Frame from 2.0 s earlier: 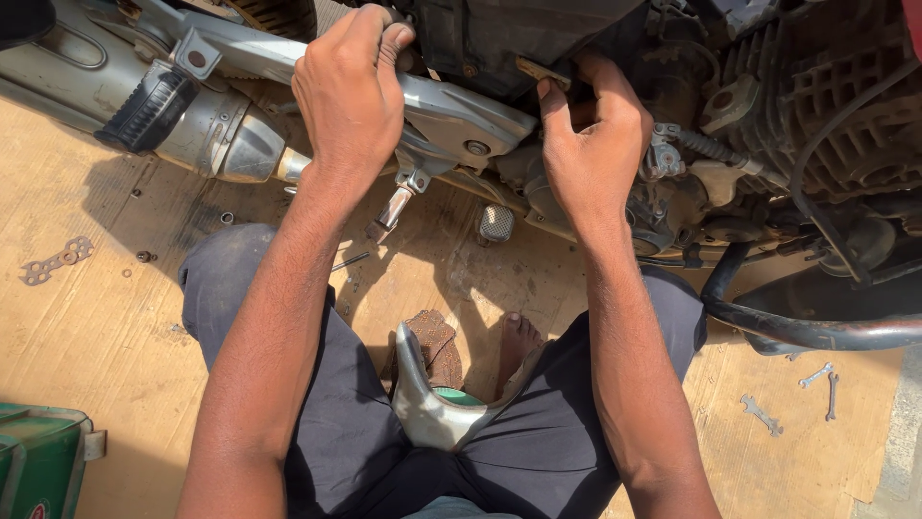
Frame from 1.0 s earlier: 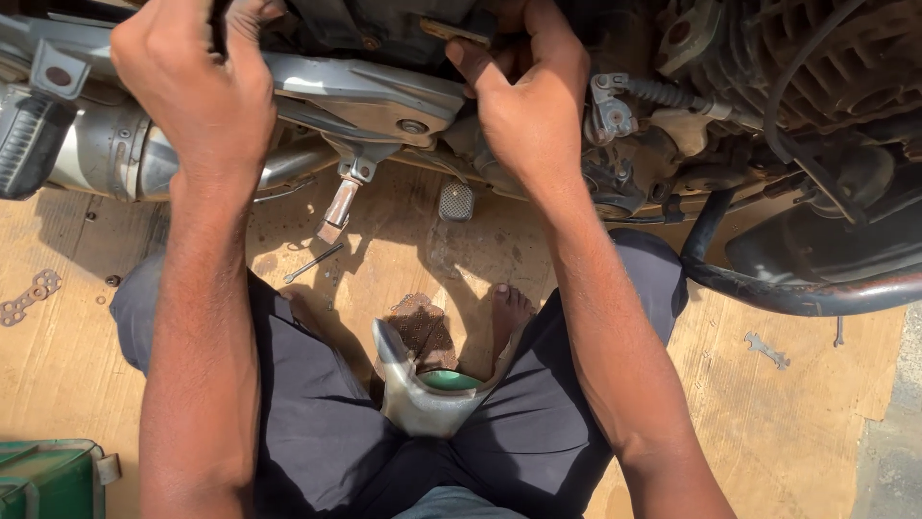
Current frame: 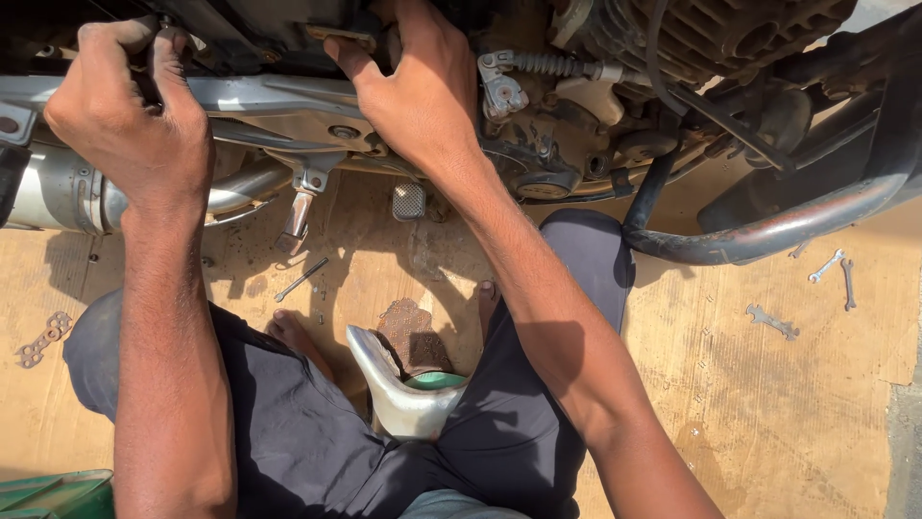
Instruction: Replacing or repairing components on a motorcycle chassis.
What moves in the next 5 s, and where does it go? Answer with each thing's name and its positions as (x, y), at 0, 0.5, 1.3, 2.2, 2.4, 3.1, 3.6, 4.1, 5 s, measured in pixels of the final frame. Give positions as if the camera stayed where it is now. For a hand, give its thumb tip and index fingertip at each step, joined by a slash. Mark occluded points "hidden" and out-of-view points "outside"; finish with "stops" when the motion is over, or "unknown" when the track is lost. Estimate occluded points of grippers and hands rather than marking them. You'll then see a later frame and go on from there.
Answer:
left hand: (156, 47)/(151, 54) (131, 47)/(144, 52) (141, 12)/(158, 38) (143, 13)/(145, 43) (143, 27)/(146, 46) (133, 39)/(117, 50) (123, 38)/(110, 55) (145, 54)/(124, 26) (152, 23)/(160, 74)
right hand: (337, 43)/outside (347, 49)/outside (329, 41)/(353, 3) (331, 56)/outside (332, 60)/outside (305, 68)/(331, 9) (303, 73)/(337, 24) (289, 70)/(343, 13) (329, 30)/(352, 30)

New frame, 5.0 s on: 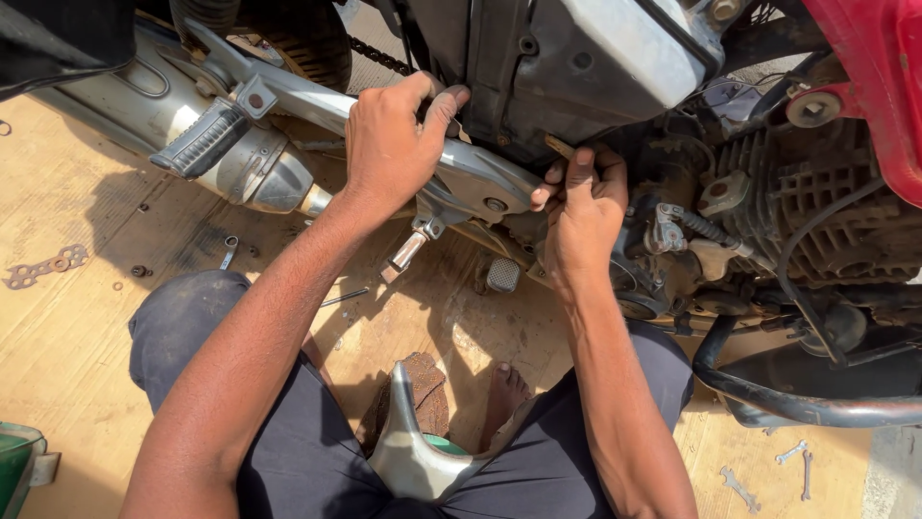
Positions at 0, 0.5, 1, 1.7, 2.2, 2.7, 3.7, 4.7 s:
left hand: (463, 93)/(433, 121) (463, 110)/(426, 99) (459, 114)/(413, 102) (447, 129)/(422, 98) (414, 148)/(397, 111) (424, 149)/(402, 121) (455, 9)/outside outside
right hand: (589, 151)/(581, 149) (586, 154)/(586, 155) (573, 161)/(576, 160) (596, 167)/(591, 155) (565, 166)/(638, 132) (563, 162)/(620, 114) (535, 180)/(598, 118) (509, 199)/(579, 145)

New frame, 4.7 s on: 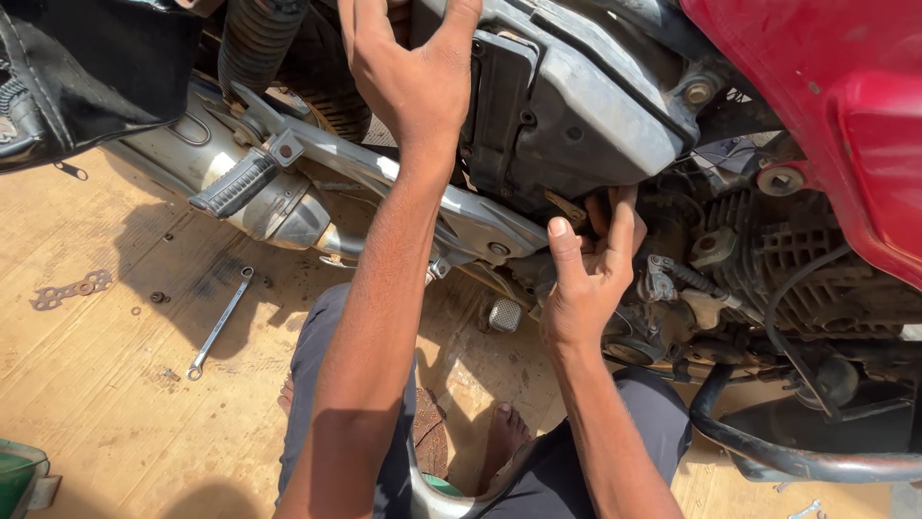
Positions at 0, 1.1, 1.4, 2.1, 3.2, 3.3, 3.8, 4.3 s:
left hand: outside outside outside/(364, 6) (435, 118)/(408, 136) (463, 137)/(451, 157) (462, 132)/(451, 156) (455, 141)/(444, 135) (465, 130)/(436, 150)
right hand: (556, 222)/(621, 176) (558, 216)/(606, 169) (552, 216)/(599, 175) (600, 184)/(658, 161) (498, 199)/(515, 218) stops

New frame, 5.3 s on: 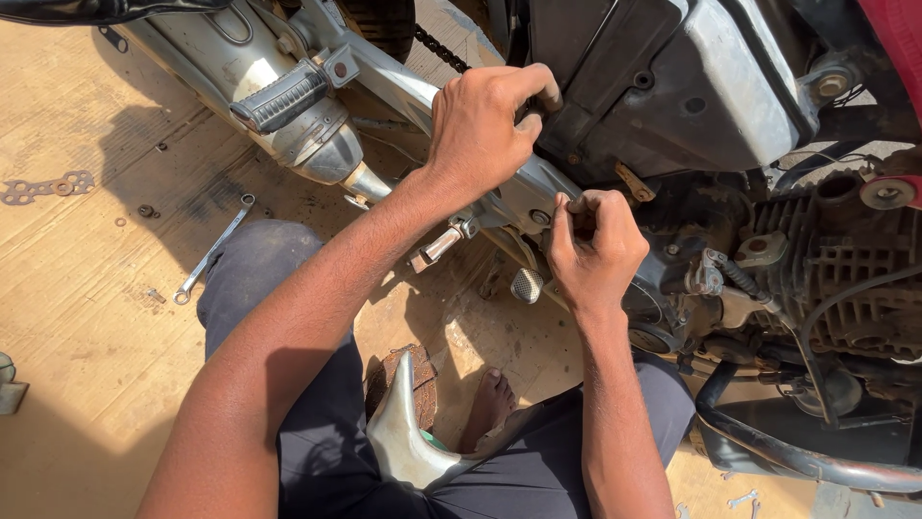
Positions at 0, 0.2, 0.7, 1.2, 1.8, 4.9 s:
left hand: (531, 110)/(538, 106) (542, 105)/(531, 107) (547, 99)/(538, 126) (551, 106)/(527, 122) (556, 114)/(549, 121) (247, 195)/(243, 198)
right hand: (562, 195)/(580, 212) (559, 198)/(578, 214) (560, 200)/(580, 215) (554, 204)/(574, 217) (553, 203)/(575, 215) (404, 309)/(408, 295)

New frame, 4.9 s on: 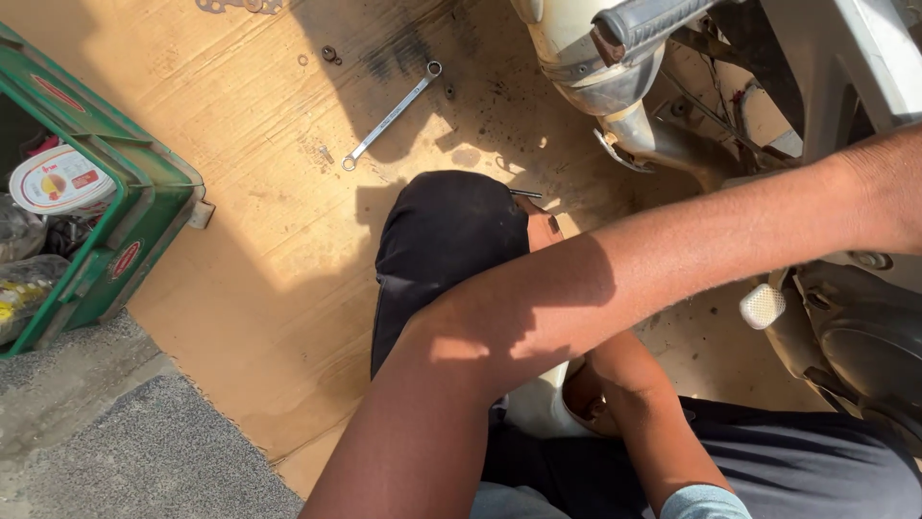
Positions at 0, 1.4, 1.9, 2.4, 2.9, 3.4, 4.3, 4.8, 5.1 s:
small silver bolt: hidden hidden (536, 203) hidden hidden hidden (815, 321) outside outside
left hand: (497, 29)/(489, 32) (395, 178)/(374, 171) unknown
right hand: (512, 210)/(519, 196) (521, 214)/(526, 201) (535, 191)/(539, 187) (502, 232)/(509, 226) (522, 222)/(528, 209) (545, 257)/(541, 255) (808, 333)/(829, 314) outside outside

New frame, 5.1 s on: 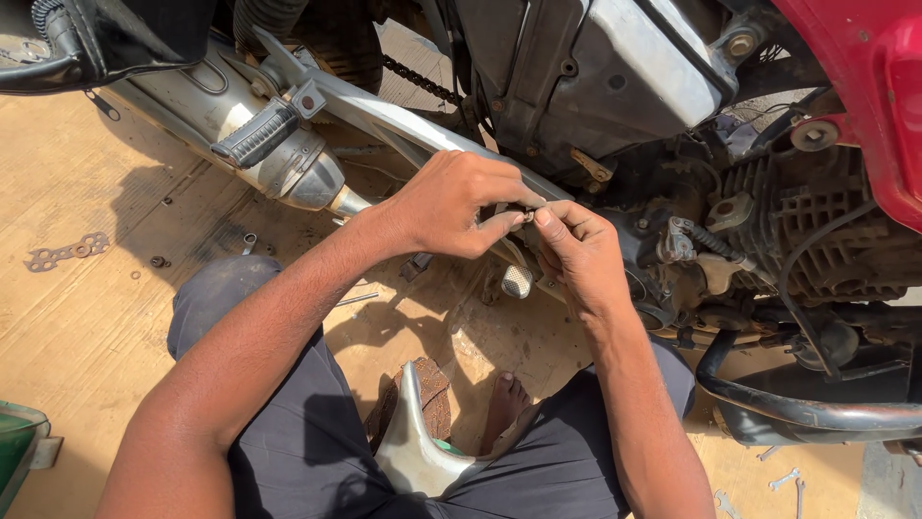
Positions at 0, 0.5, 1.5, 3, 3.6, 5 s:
small silver bolt: (527, 216) (529, 177) outside hidden hidden hidden
left hand: (517, 219)/(529, 201) (525, 190)/(519, 172) (513, 8)/outside (523, 9)/(513, 3) (523, 3)/outside (514, 201)/(516, 187)
right hand: (541, 209)/(533, 225) (543, 203)/(530, 218) (490, 250)/(480, 235) (505, 219)/(504, 206) (511, 172)/(527, 106) (497, 230)/(508, 219)

